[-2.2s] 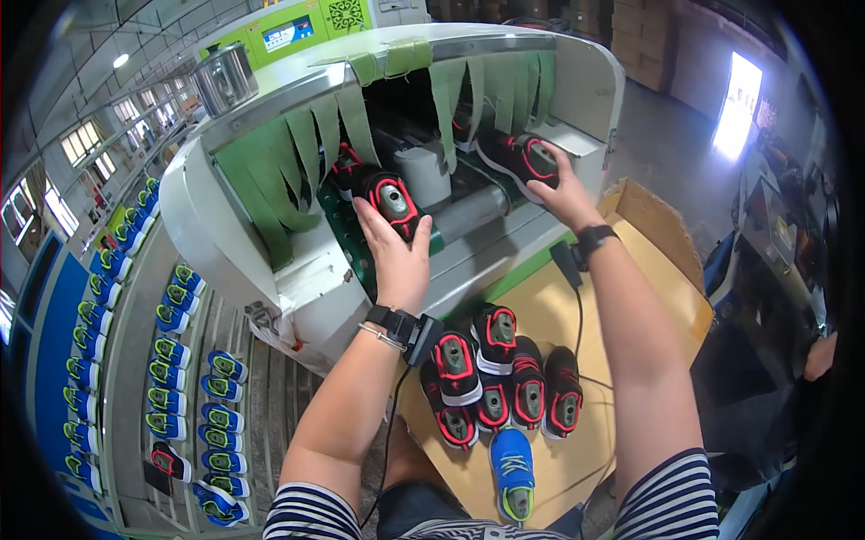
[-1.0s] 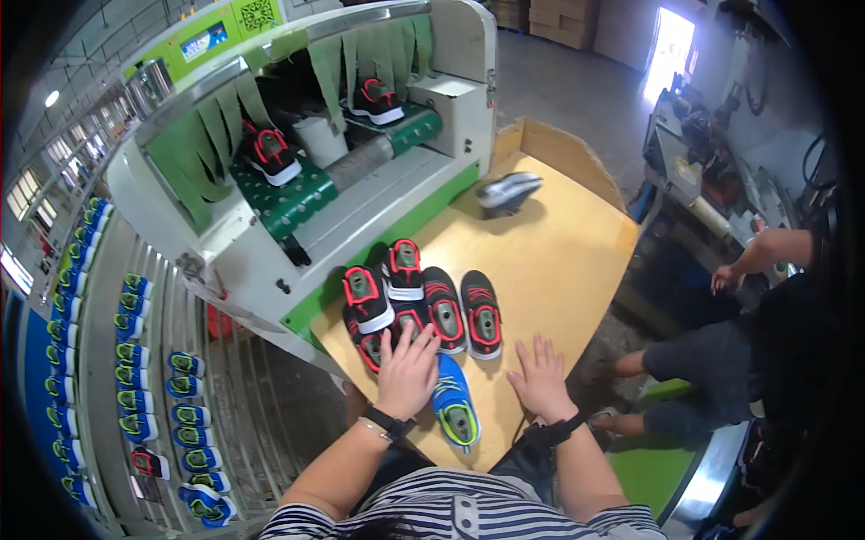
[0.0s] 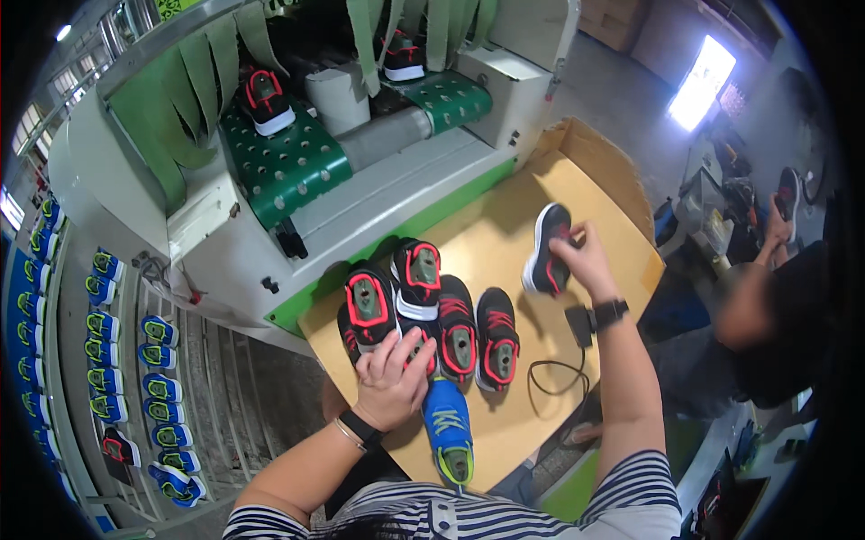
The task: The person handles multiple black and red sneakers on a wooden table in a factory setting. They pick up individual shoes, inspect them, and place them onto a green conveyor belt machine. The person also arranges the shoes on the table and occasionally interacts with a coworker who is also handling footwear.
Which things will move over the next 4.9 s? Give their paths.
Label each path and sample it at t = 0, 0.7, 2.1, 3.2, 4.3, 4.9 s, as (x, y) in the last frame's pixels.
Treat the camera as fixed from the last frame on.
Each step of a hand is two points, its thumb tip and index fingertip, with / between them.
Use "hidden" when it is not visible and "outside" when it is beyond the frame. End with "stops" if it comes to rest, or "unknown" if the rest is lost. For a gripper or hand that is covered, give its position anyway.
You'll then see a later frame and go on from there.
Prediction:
black and red sneaker: (549, 251) (557, 371) (548, 348) (542, 348) (597, 245) (404, 65)
black and red sneaker: hidden hidden (581, 256) (593, 287) (269, 128) (256, 128)
left hand: (418, 373)/(431, 345) (476, 456)/(482, 435) (474, 450)/(483, 435) (468, 464)/(482, 445) (310, 139)/(266, 122) (398, 341)/(361, 282)
right hand: (550, 245)/(569, 239) (526, 381)/(563, 358) (531, 348)/(561, 322) (586, 284)/(610, 277) (598, 272)/(630, 230) (440, 159)/(431, 120)

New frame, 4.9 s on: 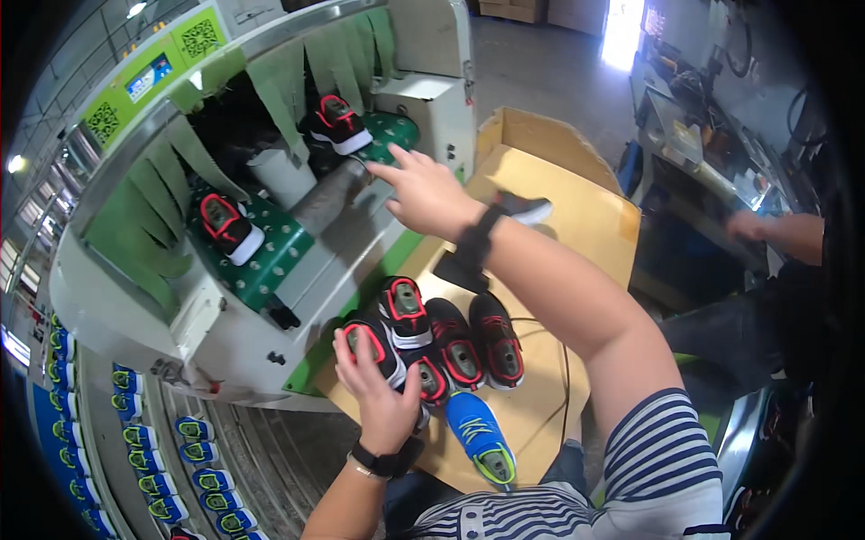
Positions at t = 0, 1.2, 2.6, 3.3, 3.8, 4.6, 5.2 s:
black and red sneaker: (520, 208) (558, 350) (558, 357) (565, 362) (550, 386) (556, 386) (551, 392)
left hand: (410, 372)/(358, 329) (421, 367)/(373, 341) unknown
right hand: (396, 195)/(377, 162) (554, 327)/(560, 306) (563, 376)/(578, 340) (584, 388)/(584, 351) (555, 421)/(574, 371) (569, 420)/(583, 374) (569, 425)/(574, 383)

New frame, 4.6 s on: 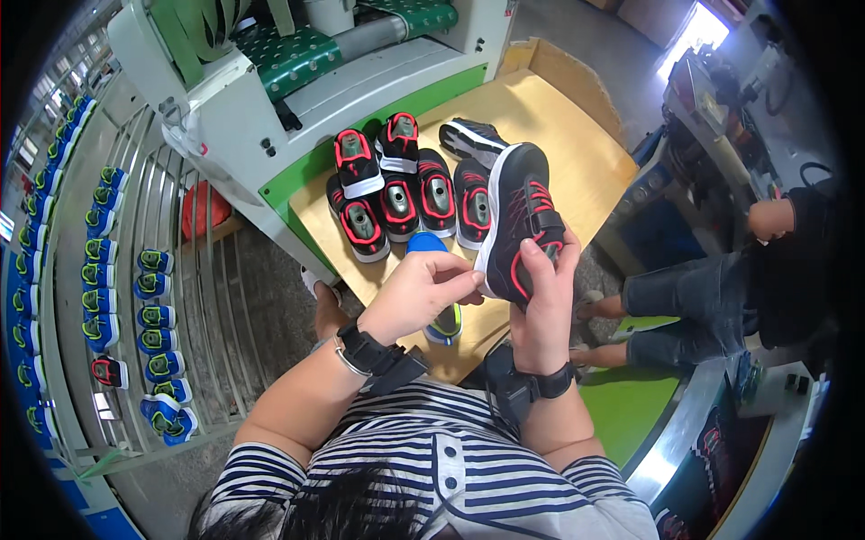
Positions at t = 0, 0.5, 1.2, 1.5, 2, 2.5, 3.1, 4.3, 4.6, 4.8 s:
black and red sneaker: (519, 223) (512, 225) (521, 225) (521, 232) (518, 230) (530, 229) (539, 225) (554, 220) (546, 199) (518, 196)
left hand: (479, 275)/(482, 280) (473, 281)/(474, 290) (481, 277)/(478, 290) (483, 282)/(478, 294) (484, 279)/(478, 296) (492, 293)/(484, 292) (492, 293)/(486, 293) (503, 295)/(499, 283) (487, 283)/(486, 270) (474, 276)/(473, 261)
right hand: (529, 242)/(547, 217) (528, 250)/(537, 223) (538, 252)/(538, 228) (537, 259)/(544, 232) (537, 260)/(535, 231) (548, 252)/(544, 232) (549, 258)/(555, 233) (561, 251)/(574, 230) (537, 226)/(553, 212) (521, 209)/(544, 187)

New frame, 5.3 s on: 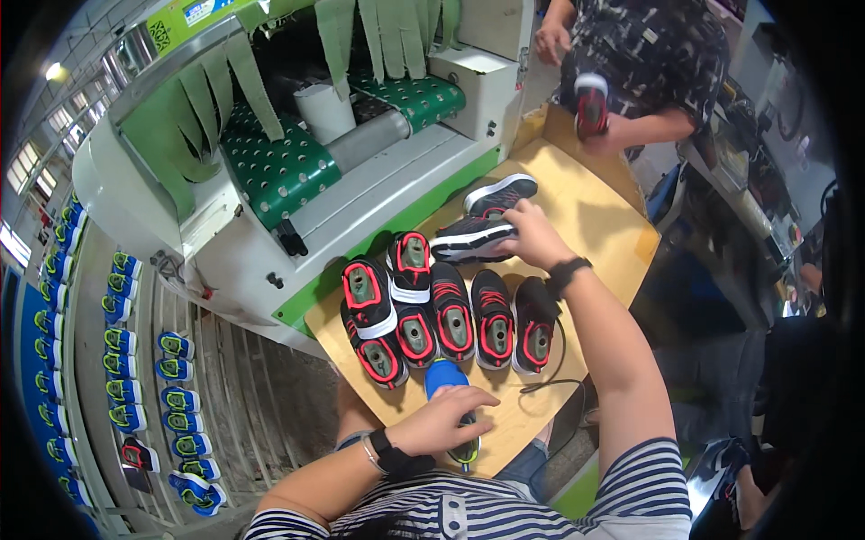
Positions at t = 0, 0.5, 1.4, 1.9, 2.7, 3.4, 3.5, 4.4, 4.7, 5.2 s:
black and red sneaker: (534, 327) (534, 327) (392, 71) (376, 71) (376, 71) (376, 71) (376, 71) hidden hidden hidden
black and red sneaker: (473, 240) (523, 311) (281, 117) (281, 117) (281, 117) (281, 117) hidden hidden hidden hidden
black and red sneaker: (499, 196) (499, 196) (499, 196) (505, 231) (547, 352) (422, 245) (317, 153) (250, 132) stops
black and red sneaker: (493, 319) (493, 319) (493, 319) (493, 319) (493, 319) (493, 319) (493, 319) (417, 63) (393, 66) (393, 66)
left hand: (491, 425)/(495, 401) (470, 302)/(496, 284) (401, 317)/(374, 267) (392, 320)/(367, 282) (455, 353)/(432, 300) (399, 258)/(369, 202) (314, 158)/(269, 131) (408, 326)/(405, 298) (405, 319)/(392, 287) (399, 315)/(341, 283)
right hand: (507, 250)/(508, 222) (565, 310)/(581, 265) (418, 85)/(428, 50) (501, 251)/(508, 241) (528, 385)/(564, 355) (535, 363)/(558, 333) (503, 351)/(528, 318) (439, 110)/(444, 71) (511, 349)/(510, 312) (502, 404)/(514, 359)

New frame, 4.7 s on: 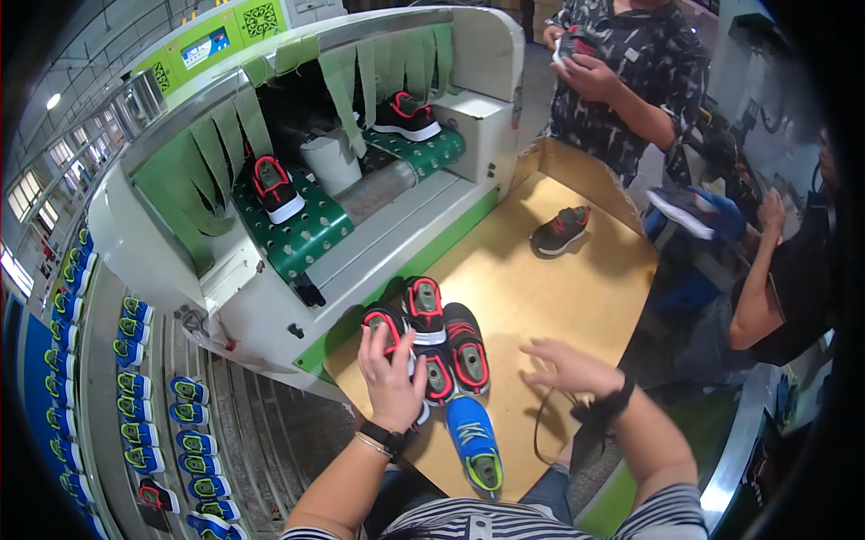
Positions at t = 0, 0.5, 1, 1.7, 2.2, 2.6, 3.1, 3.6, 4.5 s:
black and red sneaker: (683, 212) (683, 212) (683, 212) (518, 302) (481, 444) (497, 432) (469, 433) (288, 193) (260, 189)
black and red sneaker: (423, 309) (423, 309) (423, 309) (423, 309) (423, 309) (423, 309) (423, 309) (412, 304) (372, 133)
black and red sneaker: hidden hidden hidden hidden hidden hidden (643, 314) (643, 314) (463, 272)
left hand: (422, 361)/(409, 332) (416, 358)/(358, 331) (410, 357)/(358, 332) (410, 355)/(349, 331) (392, 453)/(463, 408) (408, 433)/(481, 388) (500, 467)/(444, 394) (316, 190)/(261, 177) (414, 378)/(372, 347)
right hand: (525, 381)/(521, 346) (519, 433)/(528, 390) (517, 395)/(526, 366) (549, 345)/(552, 320) (544, 416)/(534, 391) (501, 402)/(505, 351) (490, 404)/(496, 360) (395, 319)/(424, 269) (458, 280)/(468, 233)

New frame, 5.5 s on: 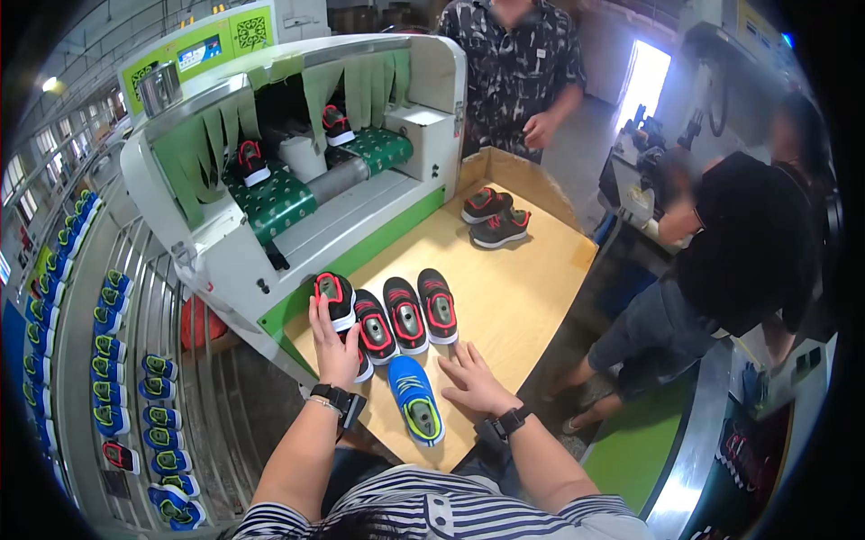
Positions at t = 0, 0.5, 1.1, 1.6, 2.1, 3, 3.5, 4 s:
black and red sneaker: (437, 305) (437, 305) (437, 305) (437, 305) (437, 305) (437, 305) (457, 237) (343, 136)
black and red sneaker: (500, 229) (500, 229) (500, 229) (500, 229) (500, 229) (344, 231) (272, 183) (258, 184)
left hand: (356, 327)/(322, 296) (359, 326)/(324, 295) (359, 327)/(326, 295) (359, 325)/(325, 294) (355, 338)/(322, 303) (370, 240)/(319, 204) (283, 177)/(264, 170) (363, 338)/(334, 300)
right hand: (443, 387)/(445, 351) (444, 394)/(442, 358) (444, 393)/(442, 357) (443, 394)/(442, 358) (521, 260)/(541, 228) (442, 311)/(464, 265) (470, 252)/(489, 218) (373, 162)/(366, 133)

